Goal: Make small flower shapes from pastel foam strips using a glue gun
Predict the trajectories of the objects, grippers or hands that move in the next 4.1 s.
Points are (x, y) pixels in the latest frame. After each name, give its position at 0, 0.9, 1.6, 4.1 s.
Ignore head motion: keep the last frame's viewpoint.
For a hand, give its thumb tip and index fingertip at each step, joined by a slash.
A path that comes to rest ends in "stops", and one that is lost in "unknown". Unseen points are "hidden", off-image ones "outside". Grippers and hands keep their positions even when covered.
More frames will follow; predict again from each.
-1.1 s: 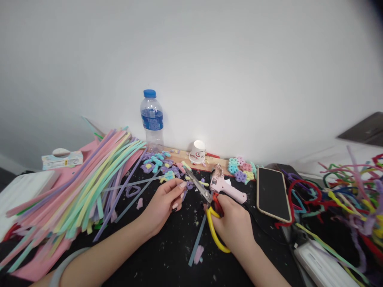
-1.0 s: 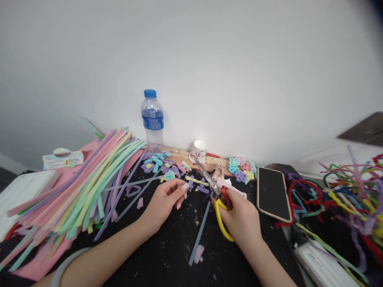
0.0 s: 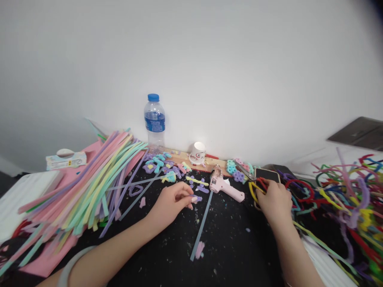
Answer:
red and yellow scissors: (256, 183) (262, 189) stops
left hand: (194, 197)/(193, 197) (194, 190)/(197, 190) (180, 179)/(185, 175) (175, 171)/(181, 169)
right hand: (260, 188)/(265, 182) (208, 202)/(207, 211) (214, 197)/(211, 199) unknown

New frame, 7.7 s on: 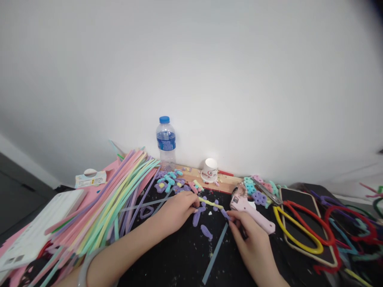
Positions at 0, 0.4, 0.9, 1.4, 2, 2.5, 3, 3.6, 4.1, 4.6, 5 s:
small purple pipe cleaner piece: (206, 232) (208, 233) (209, 240) (207, 233) stops
small purple pipe cleaner piece: (226, 214) (218, 226) (211, 246) (210, 248) (208, 241) (205, 229) (203, 225) (196, 214) (197, 219) stops
short purple pipe cleaner strip: hidden hidden hidden hidden hidden hidden hidden hidden hidden (176, 169) (192, 187)
left hand: (195, 208)/(199, 210) (209, 228)/(209, 223) (208, 237)/(206, 249) (209, 235)/(199, 245) (206, 227)/(199, 241) (204, 234)/(196, 249) (205, 229)/(194, 245) (199, 215)/(194, 232) (171, 179)/(179, 174) (177, 169)/(180, 172) (190, 179)/(189, 187)
right hand: (232, 221)/(227, 216) (225, 232)/(220, 234) (215, 252)/(210, 260) (213, 250)/(211, 262) (213, 241)/(214, 245) (213, 250)/(209, 256) (214, 253)/(212, 265) (223, 246)/(216, 246) (234, 231)/(226, 231) (233, 231)/(225, 235) (233, 230)/(225, 235)

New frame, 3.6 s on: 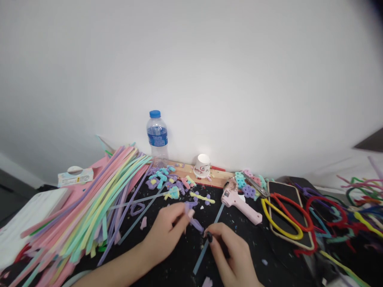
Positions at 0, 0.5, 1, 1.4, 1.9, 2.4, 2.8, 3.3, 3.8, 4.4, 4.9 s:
short purple pipe cleaner strip: hidden hidden (168, 165) (183, 182) (198, 206) (193, 204) (192, 205) (195, 219) (204, 219) (205, 223) (205, 225)
short purple pipe cleaner strip: hidden hidden hidden hidden (200, 210) (212, 212) (211, 211) (214, 207) (208, 214) (206, 216) (204, 215)
left hand: (190, 209)/(186, 226) (163, 175)/(171, 170) (169, 165)/(172, 168) (181, 174)/(181, 183) (197, 194)/(199, 200) (190, 193)/(206, 202) (203, 212)/(209, 220) (190, 210)/(194, 207) (199, 211)/(196, 203) (200, 216)/(196, 206) (201, 217)/(198, 206)
right hand: (213, 238)/(207, 238) (224, 223)/(216, 224) (223, 223)/(216, 227) (223, 222)/(216, 227) (213, 231)/(211, 224) (221, 221)/(216, 225) (223, 221)/(219, 216) (226, 214)/(221, 211) (217, 220)/(213, 219) (212, 221)/(211, 228) (210, 224)/(213, 232)

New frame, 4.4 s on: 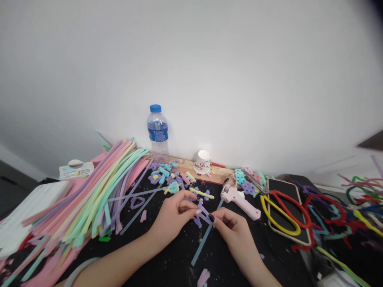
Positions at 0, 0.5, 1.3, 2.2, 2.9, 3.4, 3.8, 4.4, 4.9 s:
short purple pipe cleaner strip: (204, 218) (204, 219) (205, 219) (213, 267) (211, 270) (208, 273) (205, 277) (200, 282) (197, 284)
short purple pipe cleaner strip: (205, 210) (203, 210) (203, 208) (213, 242) (212, 243) (208, 275) (207, 276) (207, 252) (207, 258)
looped purple pipe cleaner: (137, 203) (137, 203) (137, 203) (137, 203) (137, 203) (137, 203) (137, 202) (196, 194) (154, 199)
left hand: (199, 211)/(196, 201) (200, 212)/(197, 201) (200, 212)/(198, 203) (210, 253)/(211, 248) (208, 255)/(212, 248) outside outside (207, 274)/(211, 266) (206, 281)/(209, 273)
right hand: (211, 216)/(210, 223) (209, 219)/(211, 227) (212, 216)/(213, 224) (202, 185)/(200, 187) (204, 174)/(198, 171) (150, 199)/(145, 200) (143, 205)/(141, 205) (196, 195)/(201, 189) (165, 200)/(153, 198)

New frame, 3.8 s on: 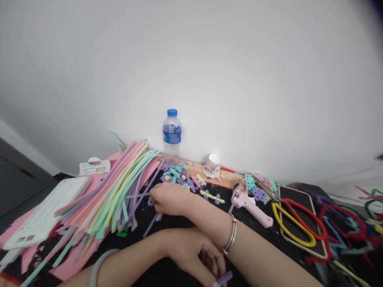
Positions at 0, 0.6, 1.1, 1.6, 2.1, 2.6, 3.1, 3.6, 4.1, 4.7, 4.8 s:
pink glue gun: (247, 203) (247, 203) (247, 203) (245, 198) (246, 199) (253, 195) (268, 192) (276, 190) (294, 188) (245, 203) (245, 203)
short purple pipe cleaner strip: (221, 280) (218, 284) (216, 285) (221, 282) (218, 255) (179, 197) hidden hidden hidden hidden hidden
short purple pipe cleaner strip: (224, 279) (224, 255) (224, 261) (224, 258) (212, 228) hidden hidden hidden hidden hidden hidden
looped purple pipe cleaner: (151, 201) (210, 197) (169, 199) (140, 233) stops
left hand: outside (226, 276)/(227, 270) (226, 283)/(226, 277) (228, 278)/(225, 275) (217, 242)/(212, 241) (184, 184)/(181, 194) (193, 194)/(190, 195) (206, 224)/(211, 221) (208, 228)/(208, 226) (205, 227)/(211, 216) (205, 221)/(212, 203)
right hand: (157, 205)/(155, 205) (211, 199)/(214, 193) (180, 201)/(169, 198) (250, 203)/(243, 189) (256, 212)/(252, 196) (261, 207)/(256, 190) (274, 207)/(268, 187) (280, 207)/(275, 187) (288, 205)/(285, 187) (255, 215)/(244, 191) (254, 216)/(244, 191)

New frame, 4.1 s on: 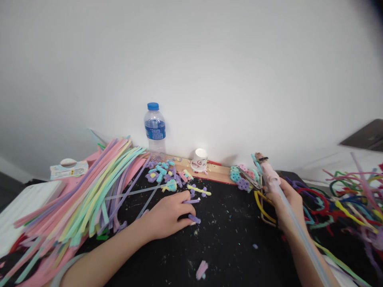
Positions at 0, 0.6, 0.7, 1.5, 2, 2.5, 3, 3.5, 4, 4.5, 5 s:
pink glue gun: (270, 175) (227, 193) (228, 193) (230, 197) stops
short purple pipe cleaner strip: hidden hidden hidden hidden hidden hidden hidden hidden (145, 156) (198, 206) (204, 218)
long purple pipe cleaner: hidden hidden hidden hidden hidden (126, 199) (140, 198) (141, 194) (136, 186) (158, 227) (180, 230)
left hand: (193, 220)/(194, 218) (189, 220)/(195, 209) (189, 214)/(196, 195) (177, 208)/(179, 207) (144, 179)/(142, 174) (141, 175)/(139, 169) (148, 173)/(149, 159) (149, 168)/(150, 168) (143, 163)/(144, 165) (189, 212)/(183, 218) (200, 217)/(194, 225)
right hand: (267, 191)/(265, 175) (238, 204)/(228, 182) (238, 204)/(229, 182) (237, 199)/(230, 183) (238, 196)/(232, 185) (239, 194)/(234, 184) (239, 194)/(234, 185) (238, 194)/(232, 184) (242, 193)/(235, 184) (215, 217)/(211, 197) (215, 210)/(219, 225)

